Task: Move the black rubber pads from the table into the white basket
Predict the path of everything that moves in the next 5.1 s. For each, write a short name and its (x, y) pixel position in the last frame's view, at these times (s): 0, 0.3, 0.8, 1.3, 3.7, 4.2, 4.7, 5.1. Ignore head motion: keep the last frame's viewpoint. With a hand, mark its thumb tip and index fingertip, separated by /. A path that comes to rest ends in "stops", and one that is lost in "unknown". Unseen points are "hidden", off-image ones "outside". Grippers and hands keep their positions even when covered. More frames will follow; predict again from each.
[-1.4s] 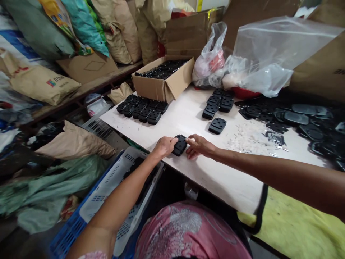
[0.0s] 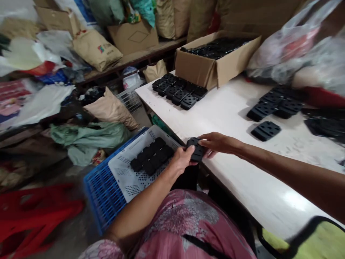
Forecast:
stack of black rubber pads: (195, 149) (190, 156) (143, 172) (137, 177) hidden (135, 173) stops
left hand: (195, 143)/(194, 149) (191, 152)/(192, 152) (142, 170)/(144, 167) (137, 174)/(137, 174) unknown
right hand: (195, 144)/(192, 143) (190, 151)/(187, 148) (161, 148)/(159, 142) (166, 136)/(164, 136) stops

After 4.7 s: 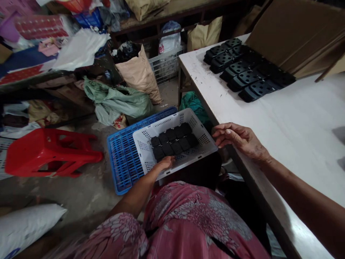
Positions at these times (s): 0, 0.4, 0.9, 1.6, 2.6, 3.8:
left hand: (175, 158)/(175, 157) (160, 155)/(158, 150) unknown

